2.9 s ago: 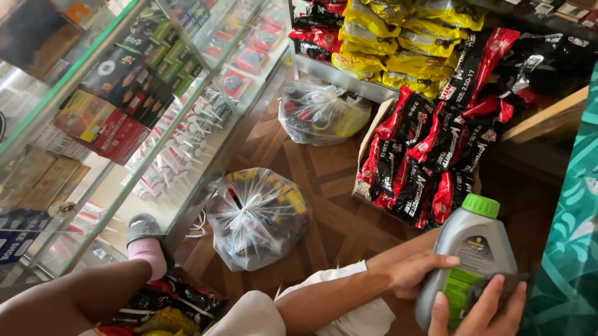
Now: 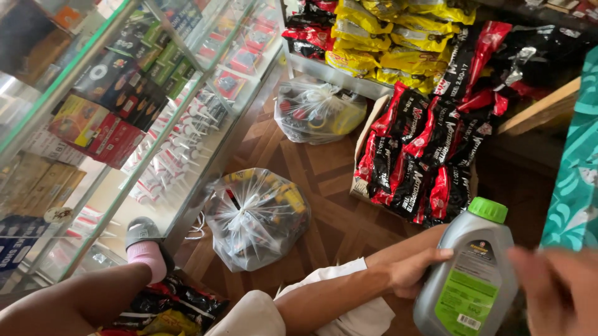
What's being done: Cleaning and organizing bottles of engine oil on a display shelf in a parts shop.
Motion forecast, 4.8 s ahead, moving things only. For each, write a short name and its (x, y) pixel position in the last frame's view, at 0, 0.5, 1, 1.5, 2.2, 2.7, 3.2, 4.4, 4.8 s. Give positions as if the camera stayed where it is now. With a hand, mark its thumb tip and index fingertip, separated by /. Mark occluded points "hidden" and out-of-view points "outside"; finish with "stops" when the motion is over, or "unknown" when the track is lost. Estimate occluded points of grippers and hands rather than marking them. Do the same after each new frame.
grey oil bottle with green cap: (469, 273) (467, 265) (460, 258) (455, 274) (460, 283) (449, 270) (452, 281) (437, 257) (428, 236)
left hand: (448, 252)/(467, 260) (450, 244)/(475, 268) (430, 237)/(461, 248) (446, 264)/(471, 258) (439, 266)/(475, 257) (421, 247)/(450, 243) (431, 266)/(467, 252) (430, 266)/(446, 252) (405, 241)/(420, 216)
right hand: (531, 258)/(550, 241) (437, 282)/(483, 248) (395, 319)/(429, 291) (464, 256)/(510, 226) (454, 294)/(538, 268) (418, 317)/(493, 313) (461, 285)/(509, 251) (464, 246)/(504, 214) (407, 287)/(448, 267)

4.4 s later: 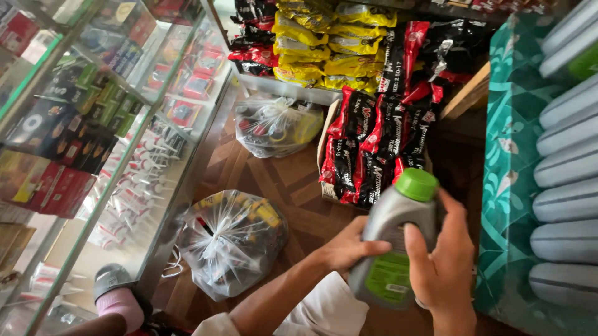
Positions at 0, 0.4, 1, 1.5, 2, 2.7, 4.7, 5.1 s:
grey oil bottle with green cap: (394, 241) (384, 223) (414, 215) (399, 223) (418, 246) (396, 231) (420, 252) (400, 227)
small dark wiping cloth: hidden hidden hidden (442, 235) (479, 255) hidden hidden hidden
left hand: (387, 251)/(403, 234) (362, 232)/(375, 206) (416, 257)/(397, 195) (393, 256)/(386, 209) (401, 279)/(394, 217) (381, 251)/(386, 208) (396, 300)/(409, 219) (378, 268)/(397, 202)
right hand: (407, 226)/(437, 189) (376, 276)/(410, 248) (395, 276)/(447, 254) (387, 266)/(447, 219) (421, 261)/(478, 225) (401, 274)/(463, 229) (382, 291)/(442, 242) unknown

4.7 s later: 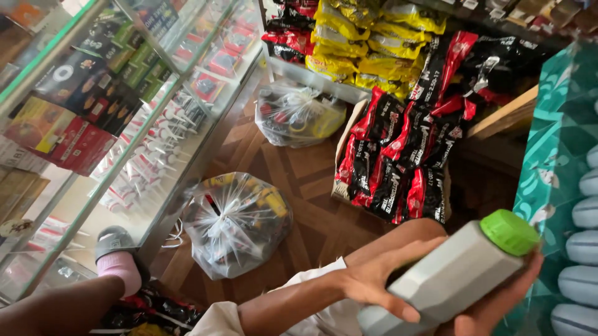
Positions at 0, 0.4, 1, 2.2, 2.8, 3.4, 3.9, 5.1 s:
grey oil bottle with green cap: (448, 278) (428, 248) (409, 243) (446, 275) (457, 268) (460, 286) (405, 261) (440, 276)
left hand: (416, 323)/(439, 241) (402, 287)/(426, 220) (386, 275)/(413, 231) (432, 316)/(434, 262) (437, 299)/(445, 227) (446, 335)/(448, 218) (390, 299)/(404, 236) (404, 311)/(453, 222)

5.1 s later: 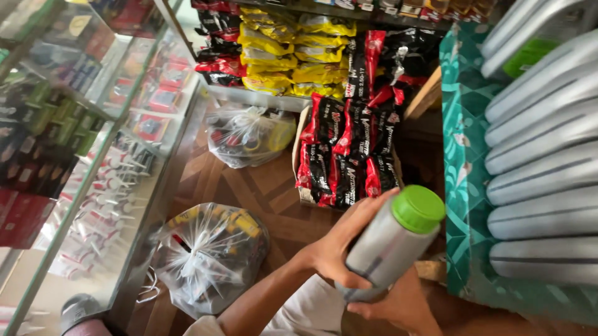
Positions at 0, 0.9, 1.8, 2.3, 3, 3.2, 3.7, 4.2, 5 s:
grey oil bottle with green cap: (388, 245) (370, 212) (337, 180) (347, 219) (355, 203) (368, 209) (373, 233) (417, 220) (330, 163)
small dark wiping cloth: hidden (410, 182) hidden hidden hidden hidden (352, 172) hidden hidden
left hand: (366, 285)/(388, 195) (360, 255)/(364, 211) (325, 223)/(328, 197) (338, 240)/(341, 220) (351, 233)/(348, 193) (359, 242)/(361, 197) (350, 252)/(360, 221) (409, 269)/(367, 180) (312, 210)/(334, 183)
right hand: (355, 308)/(376, 240) (361, 266)/(418, 200) (357, 242)/(393, 191) (359, 199)/(393, 159) (365, 243)/(348, 220) (410, 256)/(393, 221) (413, 264)/(389, 196) (401, 262)/(451, 237) (336, 241)/(377, 161)

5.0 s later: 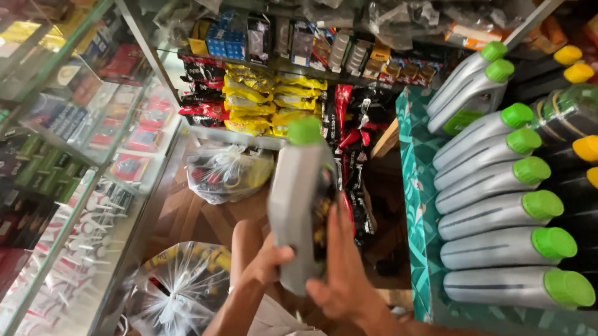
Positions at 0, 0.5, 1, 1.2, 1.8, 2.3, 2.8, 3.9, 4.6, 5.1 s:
grey oil bottle with green cap: (301, 205) (297, 226) (312, 243) (312, 234) (354, 285) (357, 297) (341, 263) (397, 168) (461, 103) (494, 105)
small dark wiping cloth: hidden hidden hidden hidden hidden (370, 270) (381, 231) (418, 270) (559, 70) (532, 92)
left hand: (285, 251)/(306, 223) (280, 260)/(300, 234) (289, 276)/(322, 253) (313, 285)/(319, 249) (349, 328)/(358, 250) outside/(357, 272) (346, 296)/(331, 243) (401, 190)/(371, 149) (460, 126)/(431, 91) (464, 120)/(457, 96)
right hand: (305, 280)/(337, 208) (299, 297)/(325, 238) (322, 295)/(346, 236) (344, 298)/(340, 248) (361, 292)/(343, 279) (371, 297)/(357, 240) (332, 289)/(371, 248) (410, 267)/(406, 254) (543, 82)/(555, 50) (507, 99)/(511, 79)

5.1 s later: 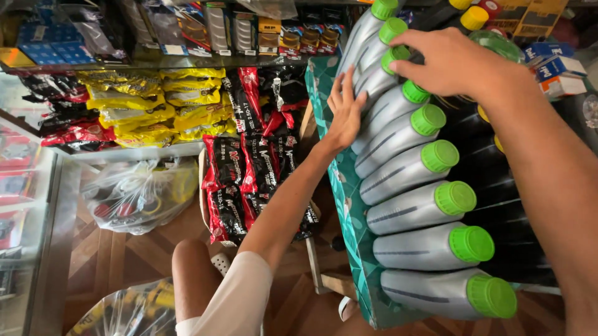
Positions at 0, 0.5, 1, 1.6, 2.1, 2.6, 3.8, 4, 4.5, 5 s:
grey oil bottle with green cap: (374, 54) (374, 54) (365, 57) (352, 66) (329, 72) (239, 219) (277, 296) (272, 300) (240, 290) (250, 325)
small dark wiping cloth: (414, 56) (418, 47) (405, 64) hidden hidden hidden hidden hidden hidden hidden
left hand: (362, 94)/(350, 68) (364, 86)/(344, 66) (351, 94)/(333, 79) (342, 113)/(317, 78) (335, 115)/(320, 77) (260, 230)/(250, 192) (266, 321)/(277, 287) (264, 312)/(269, 285) (217, 292)/(251, 277) (227, 335)/(244, 302)
right hand: (391, 70)/(391, 45) (397, 63)/(400, 39) (366, 44)/(387, 15) (359, 48)/(372, 21) (324, 55)/(337, 22) (197, 185)/(212, 154) outside/(279, 307) outside/(281, 298) outside/(254, 323) (272, 248)/(257, 253)

